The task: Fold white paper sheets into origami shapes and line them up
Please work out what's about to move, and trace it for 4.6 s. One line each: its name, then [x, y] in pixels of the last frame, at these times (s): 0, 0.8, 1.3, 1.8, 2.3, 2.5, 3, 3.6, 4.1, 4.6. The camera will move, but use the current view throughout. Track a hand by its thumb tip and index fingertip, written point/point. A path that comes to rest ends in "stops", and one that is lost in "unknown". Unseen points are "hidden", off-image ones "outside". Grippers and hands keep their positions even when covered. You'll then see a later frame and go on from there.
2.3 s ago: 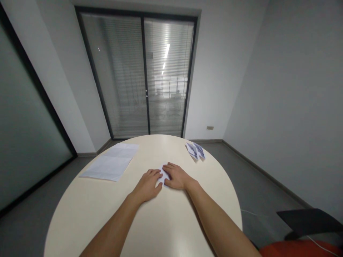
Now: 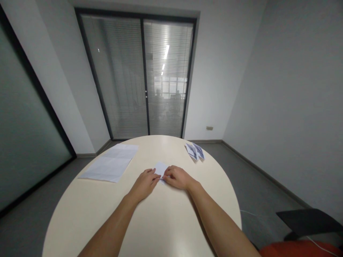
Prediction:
folded white origami paper: [161, 172] [162, 177] [163, 177] [163, 177] [163, 178] [163, 179] [165, 179] [166, 181] stops
left hand: [159, 178]/[162, 176] [156, 174]/[157, 176] [155, 172]/[156, 176] [153, 174]/[155, 171] [153, 175]/[155, 171] [153, 178]/[161, 173] [157, 178]/[161, 176] [159, 184]/[161, 180] stops
right hand: [163, 178]/[164, 180] [167, 173]/[166, 175] [169, 170]/[162, 167] [170, 171]/[165, 167] [170, 172]/[164, 169] [169, 173]/[164, 172] [172, 170]/[170, 170] [175, 169]/[176, 170] [175, 168]/[173, 170] [174, 169]/[173, 171]

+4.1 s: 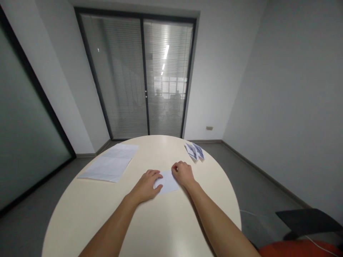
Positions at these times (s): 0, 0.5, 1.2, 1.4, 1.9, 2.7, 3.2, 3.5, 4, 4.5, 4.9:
folded white origami paper: [167, 182] [167, 182] [167, 182] [167, 182] [166, 185] [161, 177] [160, 168] [160, 168] [162, 170] stops
left hand: [160, 185]/[163, 178] [161, 186]/[163, 178] [161, 186]/[163, 178] [161, 186]/[163, 179] [161, 181]/[162, 176] [152, 171]/[153, 170] [151, 167]/[150, 167] [151, 168]/[152, 166] [153, 173]/[156, 171] [152, 175]/[156, 174] [152, 173]/[154, 173]
right hand: [174, 168]/[173, 169] [174, 169]/[173, 171] [172, 169]/[170, 169] [172, 169]/[171, 171] [168, 170]/[165, 168] [166, 172]/[165, 165] [165, 176]/[168, 153] [170, 171]/[167, 158] [172, 173]/[166, 170] [172, 174]/[164, 170] [170, 171]/[166, 166]

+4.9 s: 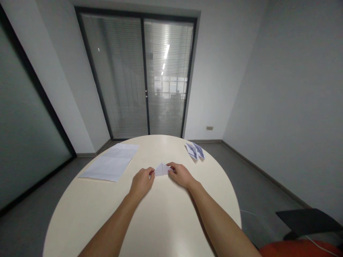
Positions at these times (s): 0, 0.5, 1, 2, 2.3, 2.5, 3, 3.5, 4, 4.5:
left hand: [153, 173]/[154, 173] [152, 173]/[154, 171] [152, 175]/[155, 171] [159, 178]/[160, 172] stops
right hand: [170, 171]/[166, 166] [170, 171]/[165, 163] [170, 172]/[164, 169] [166, 176]/[163, 174] [170, 174]/[167, 174] [168, 176]/[166, 175] [168, 179]/[167, 179] [165, 181]/[163, 180] [167, 180]/[164, 179] [168, 179]/[165, 178]

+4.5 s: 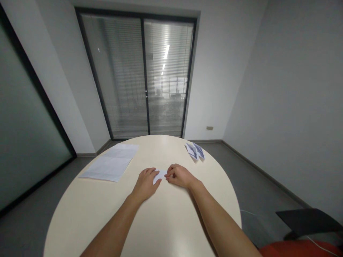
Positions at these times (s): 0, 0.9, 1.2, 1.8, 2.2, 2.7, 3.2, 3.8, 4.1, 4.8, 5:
left hand: [159, 179]/[160, 173] [160, 178]/[160, 173] [160, 179]/[160, 173] [160, 178]/[160, 173] [160, 177]/[160, 172] [158, 174]/[158, 171] [158, 177]/[159, 172] [158, 173]/[157, 170] [156, 172]/[156, 166] [159, 174]/[162, 167] [160, 175]/[164, 168]
right hand: [168, 179]/[165, 178] [166, 179]/[164, 178] [167, 178]/[165, 178] [166, 178]/[164, 176] [164, 178]/[162, 177] [166, 174]/[165, 175] [165, 176]/[165, 173] [165, 171]/[165, 172] [167, 168]/[164, 165] [170, 167]/[165, 165] [171, 167]/[166, 165]

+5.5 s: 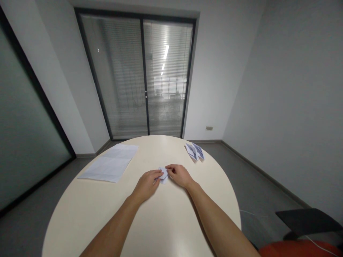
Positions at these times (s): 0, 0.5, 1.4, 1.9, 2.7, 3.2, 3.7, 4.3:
left hand: [159, 178]/[164, 173] [162, 180]/[165, 176] [160, 179]/[162, 174] [160, 180]/[160, 179] [160, 180]/[161, 176] [157, 179]/[161, 179] [158, 179]/[160, 177] [159, 179]/[161, 173]
right hand: [168, 170]/[164, 168] [168, 172]/[165, 169] [164, 181]/[161, 175] [164, 181]/[164, 181] [164, 181]/[158, 172] [163, 183]/[159, 179] [166, 182]/[164, 182] unknown

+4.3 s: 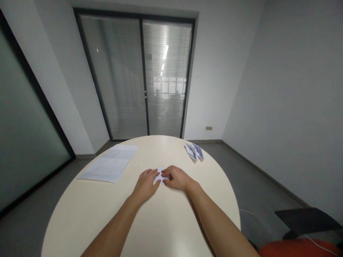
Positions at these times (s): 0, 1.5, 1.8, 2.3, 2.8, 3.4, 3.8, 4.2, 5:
folded white origami paper: [160, 176] [159, 169] [160, 169] [160, 169] [160, 169] [161, 169] [159, 170] [160, 171] [160, 165]
left hand: [159, 179]/[160, 173] [155, 172]/[156, 163] [156, 170]/[158, 169] [157, 171]/[159, 170] [157, 170]/[159, 169] [157, 170]/[159, 169] [156, 169]/[158, 168] [152, 168]/[155, 167] [148, 166]/[148, 165]

